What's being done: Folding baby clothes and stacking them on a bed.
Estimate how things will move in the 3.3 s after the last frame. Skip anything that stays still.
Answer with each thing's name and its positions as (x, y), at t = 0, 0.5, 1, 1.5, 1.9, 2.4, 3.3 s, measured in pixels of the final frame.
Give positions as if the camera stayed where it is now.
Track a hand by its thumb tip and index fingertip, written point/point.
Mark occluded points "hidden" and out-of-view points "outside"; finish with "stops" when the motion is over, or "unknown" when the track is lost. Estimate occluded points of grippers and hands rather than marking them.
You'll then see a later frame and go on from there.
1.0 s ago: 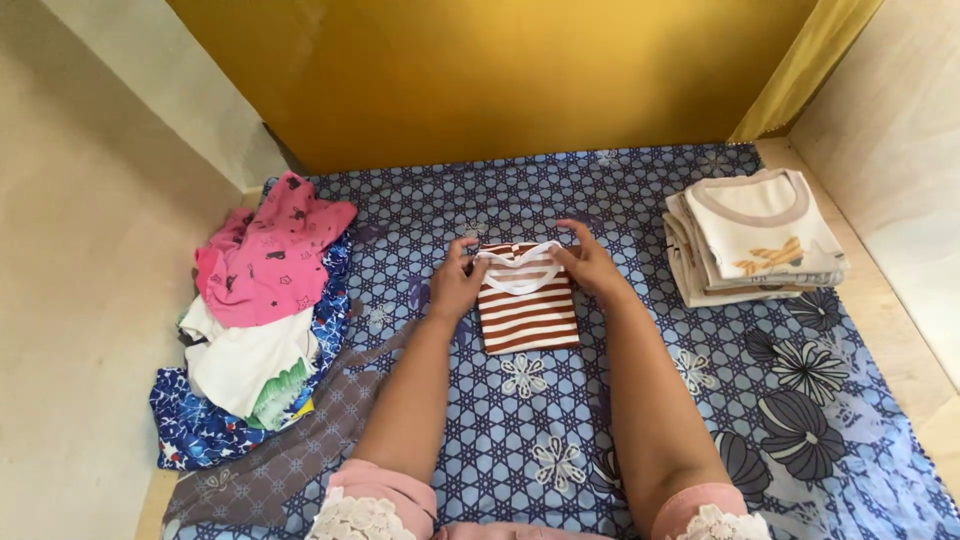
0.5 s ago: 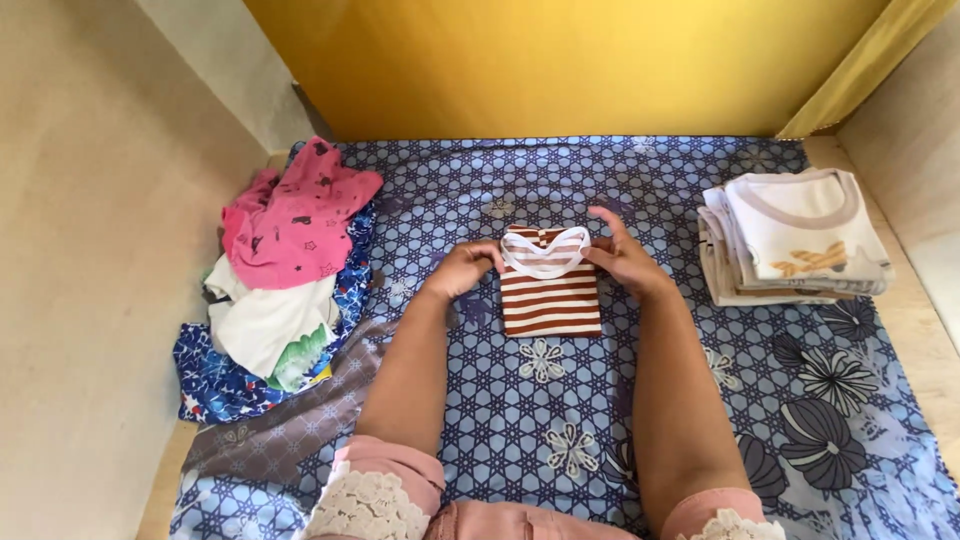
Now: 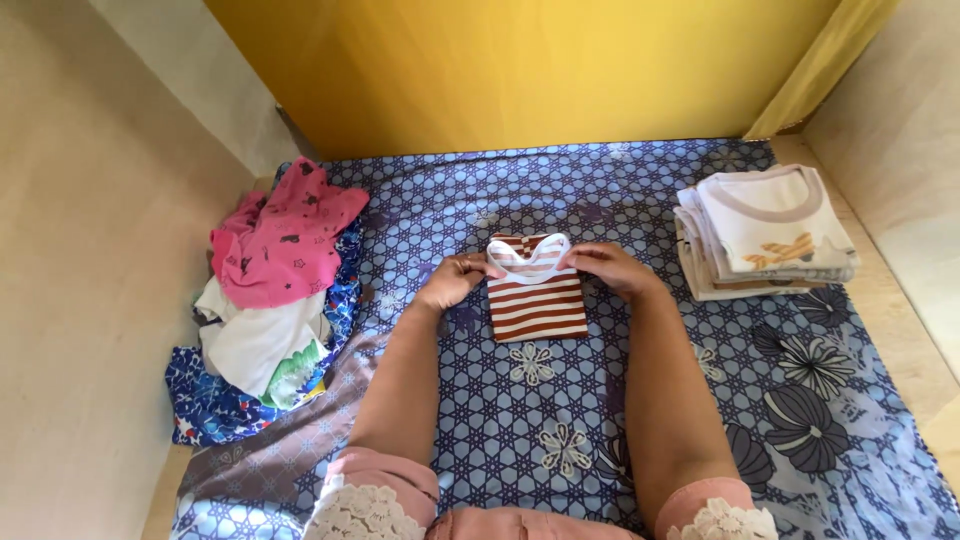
folded brown and white striped baby shirt: (535, 287) (533, 274) (647, 219) (781, 186) (763, 192) (754, 198) (768, 197)
left hand: (484, 275)/(500, 273) (488, 264)/(499, 248) (603, 239)/(610, 181) (739, 203)/(736, 138) (726, 207)/(722, 148) (733, 203)/(737, 168) (683, 217)/(663, 175)
right hand: (569, 259)/(562, 263) (563, 255)/(551, 240) (675, 217)/(675, 174) (821, 177)/(812, 138) (800, 185)/(787, 151) (779, 172)/(774, 147) (749, 177)/(744, 157)

